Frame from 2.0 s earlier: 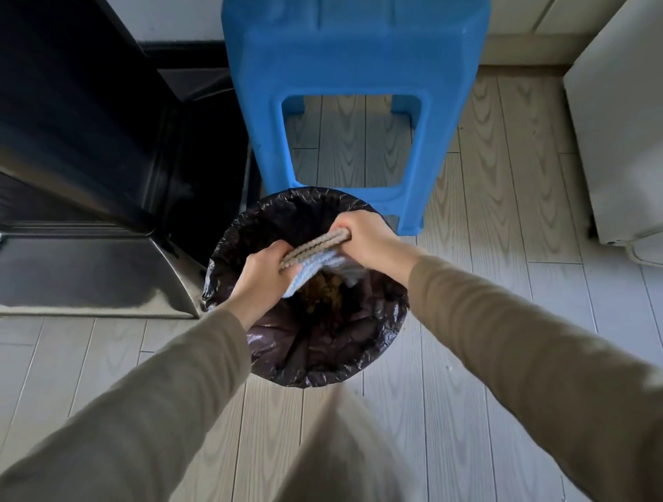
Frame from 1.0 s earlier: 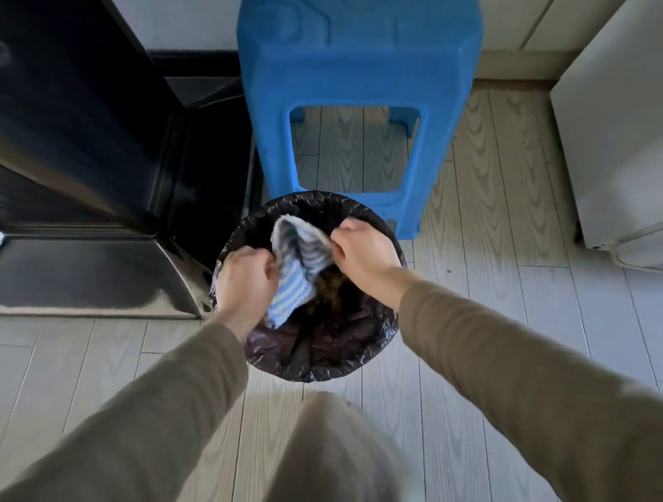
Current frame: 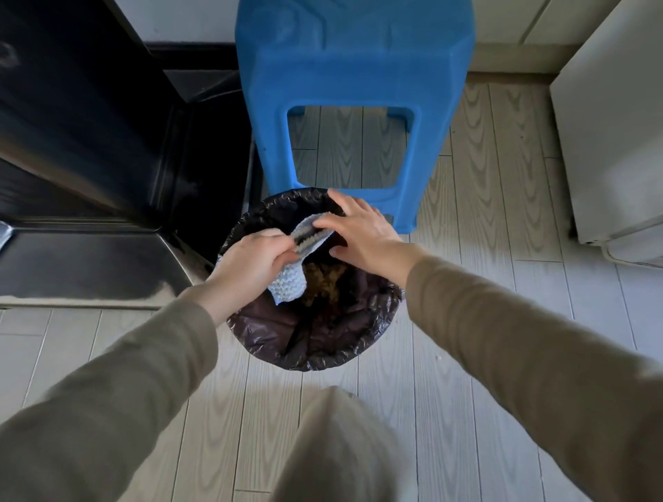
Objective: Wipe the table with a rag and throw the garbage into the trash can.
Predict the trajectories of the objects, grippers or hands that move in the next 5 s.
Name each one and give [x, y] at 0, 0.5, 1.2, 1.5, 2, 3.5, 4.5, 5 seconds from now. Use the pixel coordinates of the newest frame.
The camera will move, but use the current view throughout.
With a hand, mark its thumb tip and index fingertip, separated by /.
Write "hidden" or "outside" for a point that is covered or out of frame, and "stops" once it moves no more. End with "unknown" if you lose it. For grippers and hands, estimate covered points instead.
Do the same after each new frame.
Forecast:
blue and white striped rag: [298, 257] [304, 263] [330, 252] [365, 194] hidden hidden outside hidden
left hand: [294, 252]/[291, 253] [270, 254]/[278, 242] [277, 259]/[285, 252] [277, 248]/[283, 217] unknown
right hand: [337, 247]/[318, 227] [326, 256]/[325, 251] [371, 237]/[359, 222] [432, 114]/[416, 124] unknown

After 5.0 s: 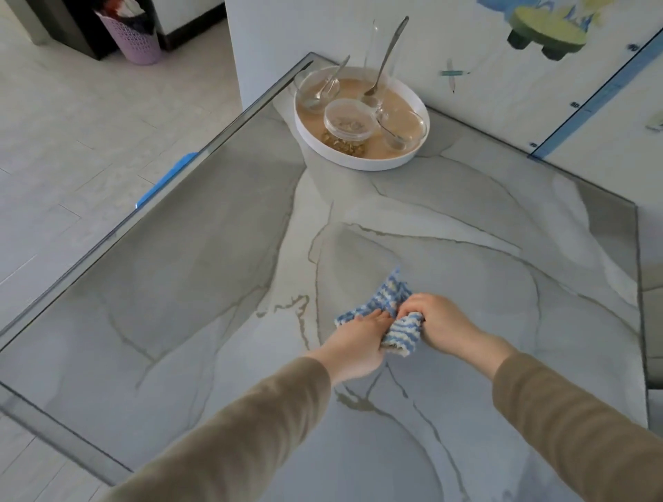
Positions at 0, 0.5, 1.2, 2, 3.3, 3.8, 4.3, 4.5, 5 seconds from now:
blue and white striped rag: [388, 314] [309, 173] [409, 223] [457, 220] [524, 370] [426, 276] [482, 399] [474, 378] [207, 254]
left hand: [382, 334]/[395, 315] [292, 182]/[300, 160] [402, 240]/[418, 216] [463, 216]/[459, 198] [510, 379]/[534, 385] [432, 287]/[427, 253] [482, 420]/[496, 392] [447, 376]/[464, 358] [193, 258]/[201, 231]
right hand: [408, 324]/[397, 324] [320, 168]/[310, 159] [431, 240]/[418, 223] [464, 217]/[456, 212] [543, 400]/[517, 380] [454, 292]/[425, 265] [518, 425]/[483, 419] [496, 378]/[469, 375] [245, 251]/[213, 236]

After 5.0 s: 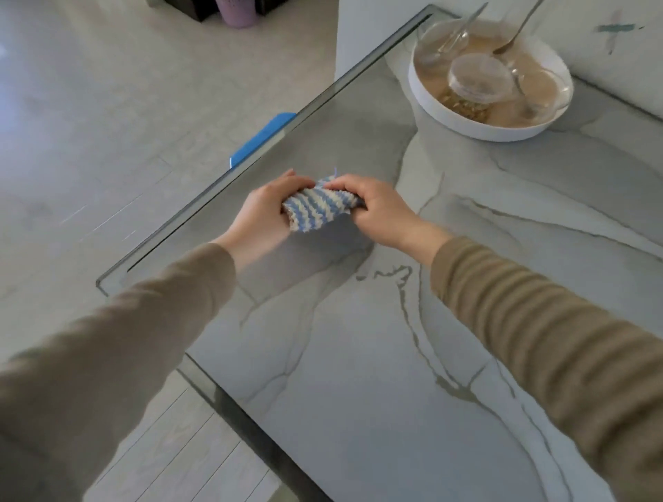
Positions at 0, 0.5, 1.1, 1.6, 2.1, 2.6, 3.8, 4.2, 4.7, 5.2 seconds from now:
blue and white striped rag: [318, 205] [360, 267] [500, 367] [252, 251] [233, 301] [379, 467] outside outside outside [521, 368]
left hand: [304, 207]/[314, 181] [350, 296]/[361, 253] [466, 376]/[482, 383] [218, 250]/[243, 239] [239, 333]/[246, 292] outside/[396, 451] outside outside outside [524, 397]/[531, 363]
right hand: [358, 207]/[326, 188] [409, 282]/[369, 269] [517, 362]/[499, 362] [267, 263]/[253, 245] [262, 298]/[243, 294] [398, 466]/[378, 451] outside outside outside [550, 378]/[516, 358]

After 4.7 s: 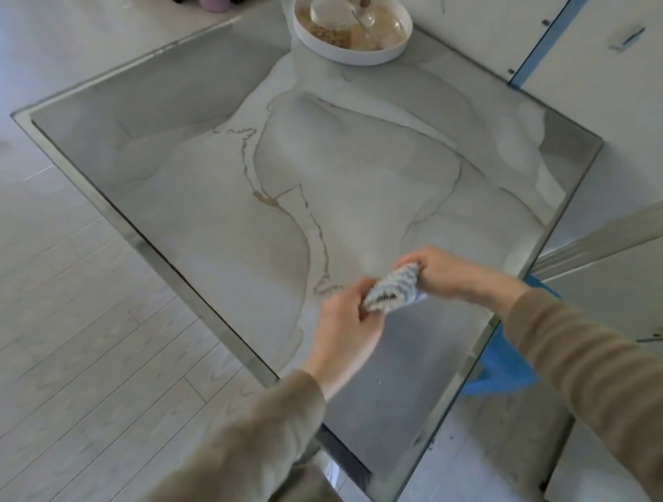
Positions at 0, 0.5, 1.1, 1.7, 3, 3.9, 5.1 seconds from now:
blue and white striped rag: [395, 289] [310, 183] [388, 282] [428, 204] [399, 302] [326, 358] [542, 410]
left hand: [373, 301]/[397, 290] [306, 198]/[317, 181] [379, 292]/[387, 298] [405, 210]/[435, 194] [386, 322]/[399, 298] [334, 398]/[332, 347] [525, 421]/[532, 386]
right hand: [409, 279]/[400, 286] [330, 191]/[313, 183] [398, 295]/[386, 296] [452, 230]/[433, 211] [427, 315]/[403, 305] [356, 336]/[329, 334] [538, 412]/[524, 386]

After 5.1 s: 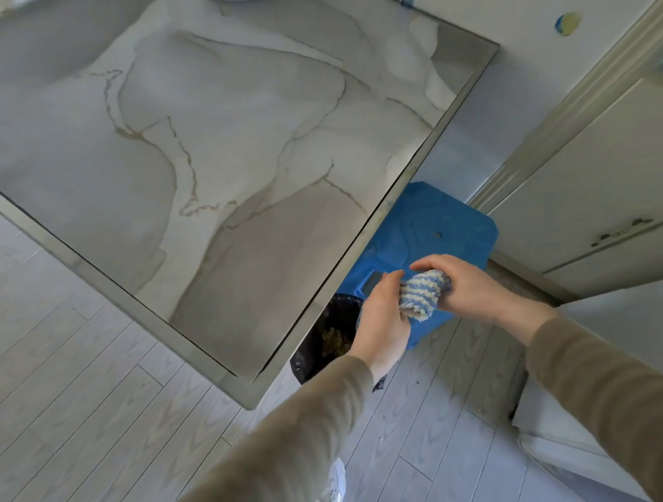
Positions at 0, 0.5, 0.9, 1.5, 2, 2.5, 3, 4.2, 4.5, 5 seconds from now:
blue and white striped rag: [422, 294] [426, 275] [404, 257] [339, 280] [345, 311] [351, 311] [348, 235] [341, 350] [373, 342] [354, 341]
grey marble-patterned table mat: [192, 114] [192, 112] [192, 112] [192, 111] [190, 110] [191, 107] [198, 133] stops
left hand: [399, 304]/[409, 272] [333, 264]/[321, 248] [306, 236]/[314, 247] [309, 238]/[307, 250] [309, 243]/[307, 253] [315, 251]/[318, 257] [261, 264]/[270, 275] [306, 335]/[332, 315] [367, 365]/[356, 323] [336, 333]/[327, 336]
right hand: [421, 299]/[408, 278] [431, 254]/[431, 249] [407, 226]/[393, 198] [333, 293]/[297, 271] [355, 315]/[325, 289] [365, 329]/[327, 313] [335, 209]/[333, 177] [358, 329]/[336, 347] [385, 335]/[360, 332] [369, 337]/[373, 340]

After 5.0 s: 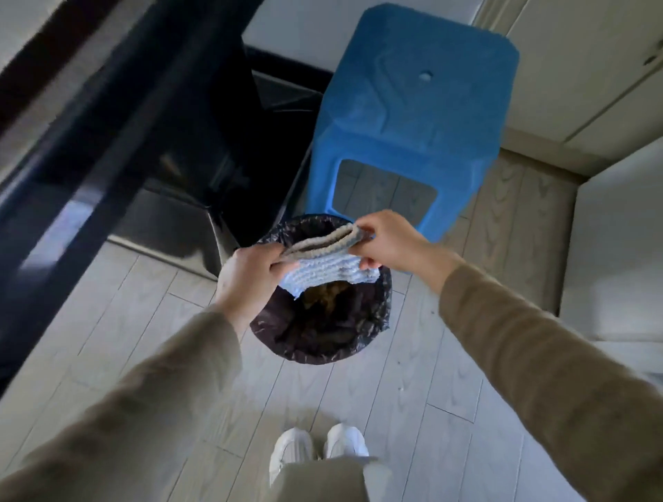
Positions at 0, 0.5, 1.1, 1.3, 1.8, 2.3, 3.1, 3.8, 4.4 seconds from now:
blue and white striped rag: [325, 263] [325, 281] [324, 283] [318, 286] [322, 296] [408, 235] hidden hidden hidden
left hand: [294, 257]/[282, 265] [293, 282]/[293, 282] [306, 277]/[288, 288] [305, 279]/[299, 284] [282, 295]/[295, 276] [348, 245]/[355, 228] unknown
right hand: [349, 250]/[356, 252] [351, 276]/[348, 281] [343, 270]/[336, 266] [342, 276]/[338, 272] [353, 276]/[345, 276] [478, 212]/[443, 207] unknown

